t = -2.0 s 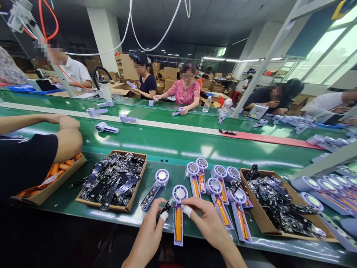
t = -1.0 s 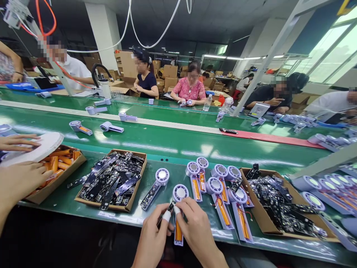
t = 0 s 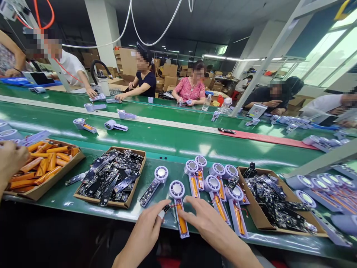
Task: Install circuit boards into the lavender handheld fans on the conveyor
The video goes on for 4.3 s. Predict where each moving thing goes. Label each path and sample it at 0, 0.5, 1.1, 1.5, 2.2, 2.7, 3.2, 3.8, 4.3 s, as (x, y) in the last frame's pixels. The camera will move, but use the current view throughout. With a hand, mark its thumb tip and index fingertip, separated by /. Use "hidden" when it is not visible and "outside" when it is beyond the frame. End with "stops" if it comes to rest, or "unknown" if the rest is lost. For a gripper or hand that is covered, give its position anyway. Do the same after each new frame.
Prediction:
lavender handheld fan: (180, 207) (177, 213) (174, 216) (173, 216) (175, 215) (176, 214) (177, 216) (174, 210) (174, 210)
black circuit board: (166, 208) (161, 210) (162, 213) (164, 215) (159, 215) (163, 212) (190, 239) (194, 237) (196, 234)
left hand: (160, 216)/(171, 202) (157, 219)/(173, 208) (163, 215)/(167, 207) (165, 218)/(170, 210) (166, 215)/(170, 210) (165, 213)/(171, 207) (173, 219)/(174, 208) (172, 214)/(171, 201) (177, 214)/(177, 201)
right hand: (195, 213)/(180, 212) (180, 206)/(176, 208) (176, 210)/(170, 212) (176, 210)/(171, 211) (172, 210)/(168, 212) (174, 207)/(171, 205) (183, 213)/(181, 214) (183, 219)/(183, 209) (183, 217)/(187, 205)

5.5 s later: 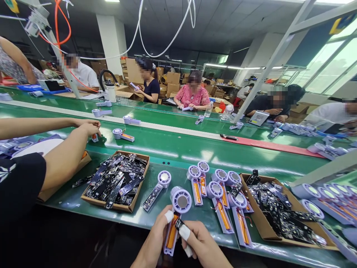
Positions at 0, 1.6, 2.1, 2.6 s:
lavender handheld fan: (176, 218) (174, 205) (178, 201) (182, 195)
black circuit board: (185, 234) (175, 224) (179, 219) (185, 202)
left hand: (174, 211)/(182, 211) (173, 207)/(168, 197) (182, 207)/(183, 200) (151, 205)/(155, 191)
right hand: (179, 224)/(186, 247) (178, 243)/(176, 210) unknown

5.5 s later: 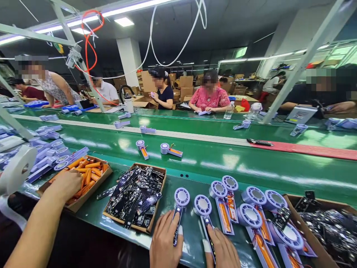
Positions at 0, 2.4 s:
lavender handheld fan: (206, 220) (220, 154)
black circuit board: (209, 232) (223, 158)
lavender handheld fan with circuit board: (178, 212) (211, 150)
lavender fan with orange battery: (171, 150) (182, 153)
left hand: (174, 230)/(179, 213) (130, 155)/(127, 148)
right hand: (208, 246)/(208, 224) (193, 158)/(193, 154)

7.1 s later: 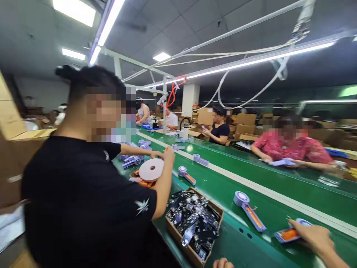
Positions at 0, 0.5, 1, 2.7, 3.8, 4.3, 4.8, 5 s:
lavender fan with orange battery: hidden hidden (265, 253) (232, 247) (233, 249) (233, 248) (232, 247) (233, 244)
lavender fan with orange battery: (249, 210) (249, 210) hidden (265, 264) (264, 267) (261, 260) (269, 257) (274, 256)

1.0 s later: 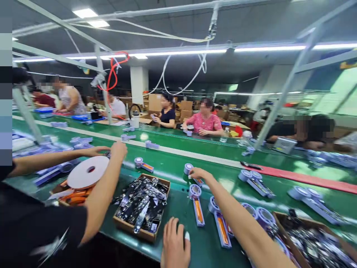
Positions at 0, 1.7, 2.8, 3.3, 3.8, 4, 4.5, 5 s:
lavender fan with orange battery: (197, 203) (177, 213) (179, 213) (178, 214) (177, 214) (178, 211) stops
lavender fan with orange battery: hidden (197, 211) (197, 213) (196, 209) (198, 206) (200, 204) (202, 203) (197, 205)
left hand: (181, 237)/(185, 229) (181, 239)/(180, 222) (186, 239)/(189, 234) unknown

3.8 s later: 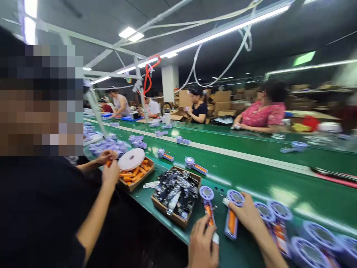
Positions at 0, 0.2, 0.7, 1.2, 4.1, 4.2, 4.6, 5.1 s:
lavender fan with orange battery: (235, 204) (236, 202) (239, 200) (233, 202) hidden hidden (243, 222) (249, 224)
left hand: (212, 234)/(218, 229) (211, 229)/(218, 224) (227, 227)/(230, 228) (224, 219)/(227, 226) (122, 168)/(124, 165) (119, 168)/(123, 166) (118, 166)/(121, 167) (141, 154)/(146, 161)

